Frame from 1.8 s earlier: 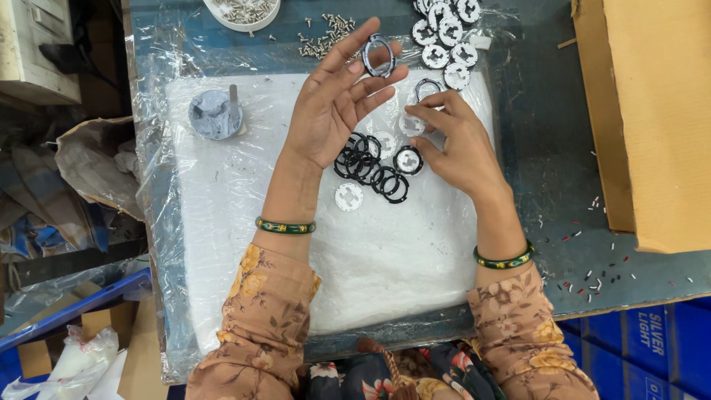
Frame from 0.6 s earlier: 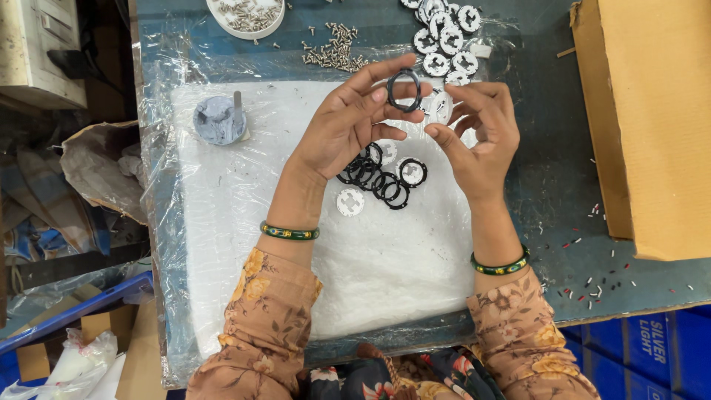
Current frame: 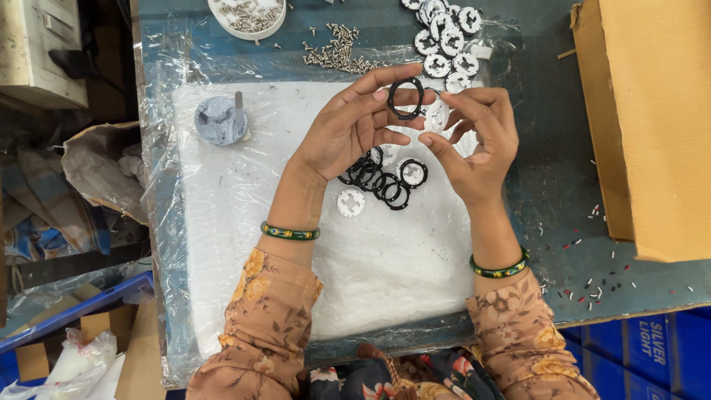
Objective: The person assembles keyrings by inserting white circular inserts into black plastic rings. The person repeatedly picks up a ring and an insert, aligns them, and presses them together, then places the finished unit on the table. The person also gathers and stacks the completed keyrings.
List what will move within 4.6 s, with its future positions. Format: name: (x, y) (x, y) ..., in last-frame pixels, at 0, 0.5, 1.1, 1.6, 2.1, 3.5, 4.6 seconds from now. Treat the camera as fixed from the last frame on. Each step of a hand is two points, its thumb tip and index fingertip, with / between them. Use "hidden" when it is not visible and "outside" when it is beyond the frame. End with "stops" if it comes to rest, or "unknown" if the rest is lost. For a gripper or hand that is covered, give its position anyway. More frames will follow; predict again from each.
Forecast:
black plastic ring: (405, 98) (406, 97) (408, 96) (402, 91) (401, 90) (389, 81) (391, 82)
white circular insert: (437, 114) (437, 114) (438, 114) (435, 115) (433, 112) (428, 122) (417, 136)
left hand: (381, 93)/(414, 67) (384, 93)/(414, 65) (392, 112)/(415, 63) (387, 92)/(407, 56) (385, 93)/(406, 56) (372, 83)/(391, 52) (373, 82)/(392, 56)
right hand: (416, 137)/(444, 95) (417, 136)/(446, 96) (420, 136)/(448, 96) (416, 138)/(445, 99) (414, 137)/(442, 96) (403, 142)/(434, 97) (420, 152)/(413, 124)

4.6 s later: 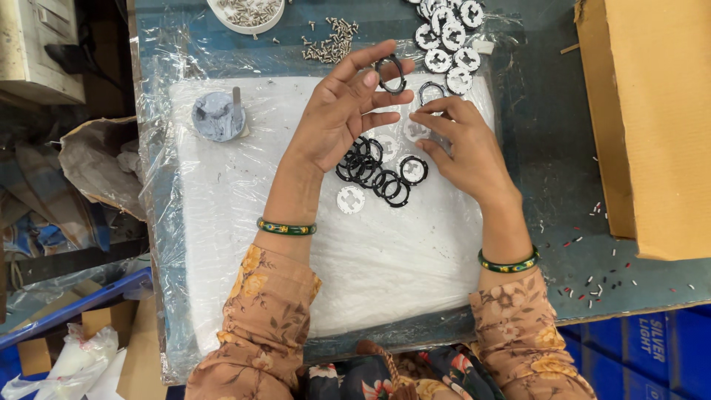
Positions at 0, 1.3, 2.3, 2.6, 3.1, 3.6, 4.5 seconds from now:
black plastic ring: (390, 73) (418, 122) (420, 105) (421, 101) (428, 105) (416, 111) (425, 98)
white circular insert: (417, 129) (422, 120) (421, 105) (422, 104) (429, 106) (417, 111) (425, 98)
left hand: (371, 74)/(390, 46) (402, 108)/(427, 104) (415, 103)/(425, 92) (418, 107)/(428, 88) (416, 114)/(421, 93) (416, 104)/(422, 97) (410, 108)/(410, 95)
right hand: (419, 146)/(413, 117) (406, 143)/(427, 102) (410, 119)/(427, 91) (430, 108)/(439, 93) (428, 106)/(442, 104) (428, 105)/(431, 106) (433, 111)/(436, 95)

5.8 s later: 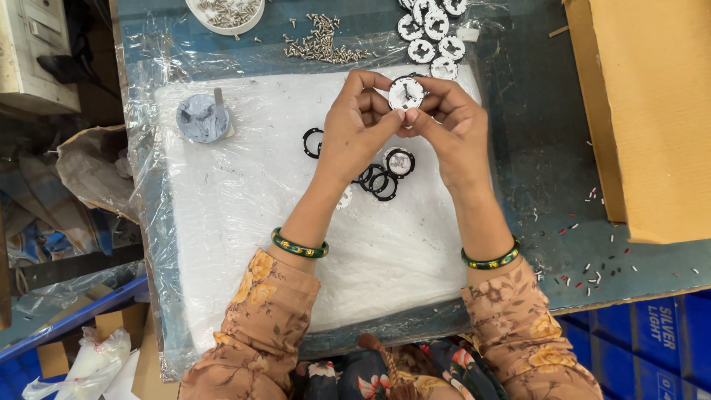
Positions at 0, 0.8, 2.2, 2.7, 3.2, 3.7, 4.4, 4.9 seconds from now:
black plastic ring: (405, 93) (442, 69) (428, 48) stops
white circular insert: (405, 93) (442, 69) (428, 48) stops
black plastic ring: (413, 83) (413, 83) (408, 112) (350, 48) (359, 57) (365, 61) (365, 61) (370, 66)
white circular insert: hidden (375, 143) hidden (376, 137) (401, 115) stops
left hand: (401, 111)/(388, 90) (361, 76)/(356, 69) (403, 122)/(415, 88) (338, 53)/(348, 23) (349, 63)/(358, 26) (357, 68)/(365, 32) (357, 68)/(363, 33) (358, 77)/(366, 35)
right hand: (410, 112)/(414, 84) (469, 88)/(472, 68) (424, 101)/(417, 102) (379, 156)/(369, 121) (404, 132)/(401, 97) (401, 133)/(401, 96) (416, 134)/(391, 99) (402, 138)/(391, 105)

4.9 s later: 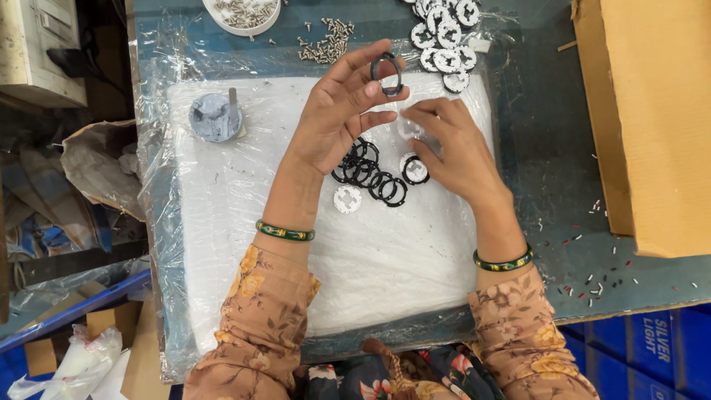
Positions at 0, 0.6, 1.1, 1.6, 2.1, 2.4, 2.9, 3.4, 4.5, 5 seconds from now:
black plastic ring: (387, 74) (406, 100) (413, 107) (411, 104) (412, 99) (409, 98) (425, 119) (431, 112) (430, 115) (421, 107)
white circular insert: (411, 126) (431, 115) (446, 111) (465, 100) (453, 107) (444, 110) (442, 110) (437, 112) (433, 115) (421, 108)
left hand: (375, 85)/(383, 44) (387, 101)/(412, 69) (389, 105)/(417, 80) (391, 104)/(419, 74) (398, 115)/(413, 73) (393, 94)/(403, 71) (416, 130)/(429, 94) (424, 135)/(430, 90) (419, 118)/(426, 96) (412, 104)/(401, 91)
right hand: (413, 145)/(404, 113) (415, 137)/(440, 98) (424, 132)/(457, 88) (448, 114)/(473, 83) (441, 120)/(464, 84) (432, 123)/(452, 87) (426, 123)/(449, 87) (422, 134)/(442, 92) (411, 118)/(443, 101) (429, 110)/(435, 102)

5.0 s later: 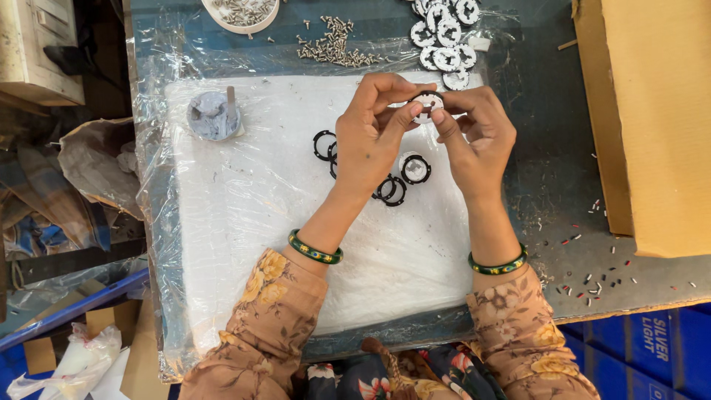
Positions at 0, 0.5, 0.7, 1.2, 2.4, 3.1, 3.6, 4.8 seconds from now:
black plastic ring: (427, 106) (428, 108) (434, 96) (430, 101) (432, 109) (423, 105) (441, 106) (478, 79)
white circular insert: (427, 107) (428, 110) (434, 96) (430, 101) (431, 110) (423, 105) (441, 106) (478, 79)
black plastic ring: (416, 169) (416, 169) (416, 169) (416, 169) (416, 169) (416, 169) (416, 169) (400, 86)
left hand: (418, 103)/(407, 89) (420, 108)/(408, 91) (429, 115)/(418, 88) (424, 116)/(417, 110) (421, 110)/(418, 106) (414, 102)/(405, 107) (406, 99)/(398, 101) (412, 99)/(409, 64)
right hand: (435, 109)/(441, 100) (436, 108)/(443, 108) (447, 99)/(448, 101) (442, 106)/(444, 107) (446, 101)/(446, 101) (424, 120)/(436, 98) (447, 118)/(449, 101) (426, 167)/(420, 140)

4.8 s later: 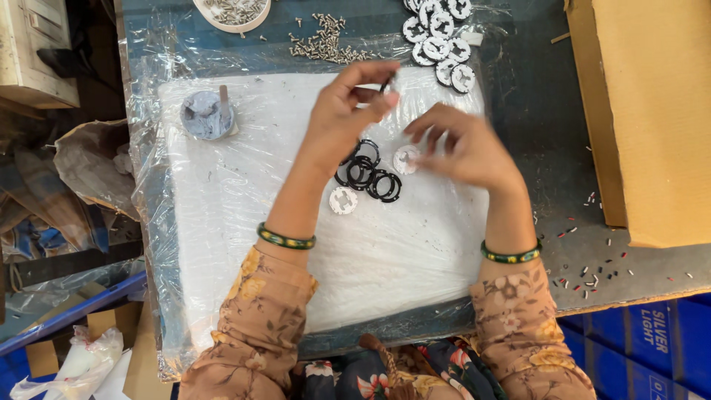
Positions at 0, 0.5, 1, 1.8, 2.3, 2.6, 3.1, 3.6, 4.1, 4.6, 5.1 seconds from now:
black plastic ring: (388, 83) (387, 84) (373, 93) (414, 98) (394, 77) (389, 71) stops
white circular insert: (407, 159) (428, 140) (436, 113) (441, 106) (439, 103) (441, 101) (436, 104) (433, 117) (432, 120) (425, 125) (425, 125)
left hand: (402, 97)/(399, 62) (375, 93)/(396, 49) (371, 74)/(377, 72) (406, 107)/(422, 67) (380, 82)/(398, 47) (375, 77)/(390, 43) (376, 73)/(389, 42) (373, 74)/(388, 41) stops
right hand: (418, 165)/(412, 137) (411, 159)/(412, 132) (429, 111)/(428, 84) (435, 118)/(438, 80) (432, 120)/(439, 71) (431, 114)/(436, 74) (428, 125)/(434, 77) (461, 104)/(456, 79) (435, 141)/(418, 105) (446, 136)/(429, 98) (440, 140)/(424, 99)

